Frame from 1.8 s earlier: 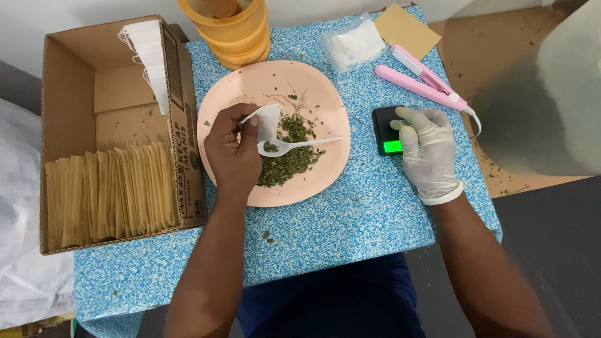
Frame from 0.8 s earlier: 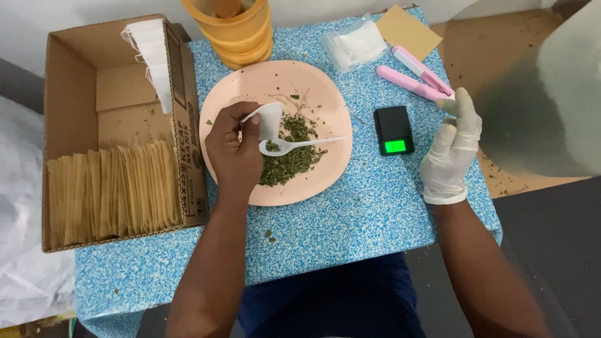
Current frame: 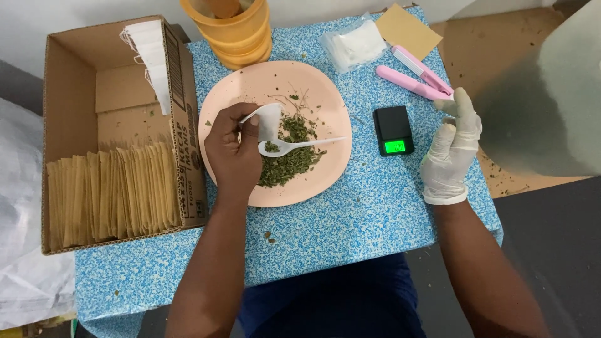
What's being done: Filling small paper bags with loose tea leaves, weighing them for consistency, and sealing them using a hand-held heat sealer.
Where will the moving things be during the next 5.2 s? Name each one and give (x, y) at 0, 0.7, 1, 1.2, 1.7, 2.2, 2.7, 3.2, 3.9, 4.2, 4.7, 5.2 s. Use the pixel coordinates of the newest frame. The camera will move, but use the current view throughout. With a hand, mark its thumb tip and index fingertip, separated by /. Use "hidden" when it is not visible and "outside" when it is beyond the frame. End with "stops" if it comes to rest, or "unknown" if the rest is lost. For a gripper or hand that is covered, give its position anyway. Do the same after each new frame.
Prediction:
white tea bag: (267, 121) (299, 138) (303, 135) (344, 120) (404, 115) (395, 117) stops
left hand: (251, 116)/(252, 106) (285, 126)/(287, 118) (285, 129)/(287, 118) (281, 126)/(275, 107) (276, 128)/(270, 108) (272, 125)/(266, 107) stops
right hand: (452, 126)/(460, 89) (320, 155)/(330, 119) (310, 148)/(325, 112) (339, 132)/(360, 93) (409, 129)/(414, 105) (426, 113)/(430, 98) (441, 116)/(447, 103) (439, 112)/(448, 99) (436, 111)/(445, 98) (436, 114)/(444, 102) (436, 113)/(443, 100) (433, 116)/(438, 102)

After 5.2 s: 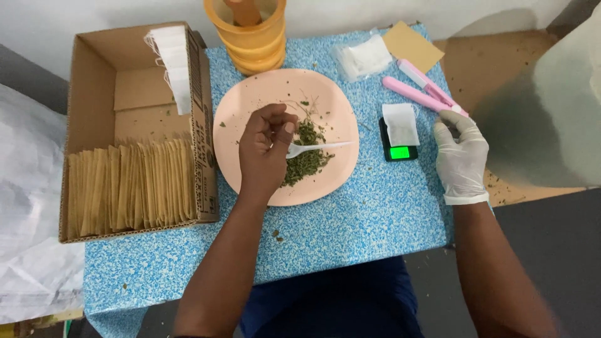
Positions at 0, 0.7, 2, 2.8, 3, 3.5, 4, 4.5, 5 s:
white tea bag: (401, 125) (401, 126) (277, 115) (257, 108) (260, 109) (281, 111) (282, 117) (280, 108) (289, 112)
white plastic spoon: (313, 147) (313, 147) (313, 147) (305, 140) (312, 141) (323, 92) (321, 104) (326, 95) (326, 104)
left hand: (287, 124)/(285, 107) (280, 123)/(279, 107) (278, 123)/(273, 110) (248, 111)/(252, 105) (249, 111)/(254, 108) (267, 120)/(269, 121) (274, 123)/(268, 105) (273, 123)/(254, 97) (277, 125)/(271, 107)
right hand: (437, 124)/(442, 112) (398, 104)/(393, 99) (313, 111)/(315, 95) (321, 147)/(325, 139) (331, 147)/(331, 141) (345, 91)/(347, 88) (336, 105)/(341, 94) (348, 96)/(349, 85) (343, 102)/(346, 100)

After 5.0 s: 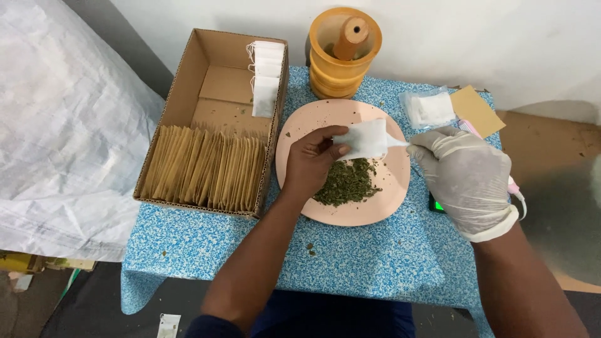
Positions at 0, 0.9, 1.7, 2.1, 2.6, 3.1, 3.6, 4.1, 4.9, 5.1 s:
white plastic spoon: (396, 143) (393, 153) stops
left hand: (346, 148)/(345, 131) (344, 145)/(344, 126) (338, 139)/(346, 125) (340, 141)/(342, 124) (340, 141)/(347, 126) (334, 139)/(341, 124) (336, 140)/(342, 127) (333, 138)/(341, 125) (332, 136)/(341, 124) (366, 164)/(350, 119)
right hand: (414, 145)/(416, 144) (403, 159)/(403, 149) (393, 157)/(393, 151) (393, 156)/(397, 151) (392, 157)/(394, 152) (394, 157)/(396, 151) (402, 162)/(402, 153) (395, 161)/(400, 154) (404, 160)/(403, 152) (402, 161)/(402, 155)

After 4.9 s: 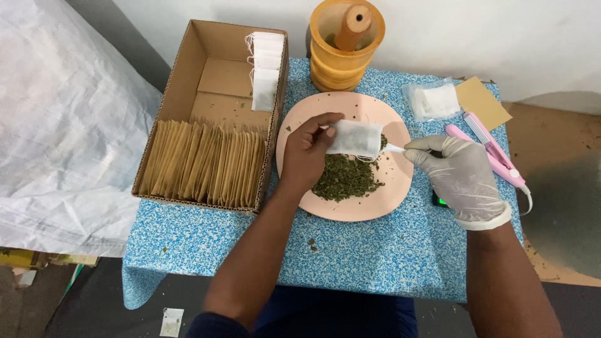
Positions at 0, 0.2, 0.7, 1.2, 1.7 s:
white tea bag: (356, 139) (356, 141) (350, 155) (348, 153) (342, 144)
white plastic spoon: (394, 148) (392, 149) (378, 162) (387, 161) (398, 154)
left hand: (332, 129)/(341, 117) (368, 158)/(350, 112) (343, 167)/(354, 129) (340, 164)/(348, 130) (346, 163)/(345, 121)
right hand: (406, 154)/(406, 146) (404, 155)/(404, 149) (386, 164)/(386, 159) (394, 163)/(395, 157) (409, 161)/(410, 150)

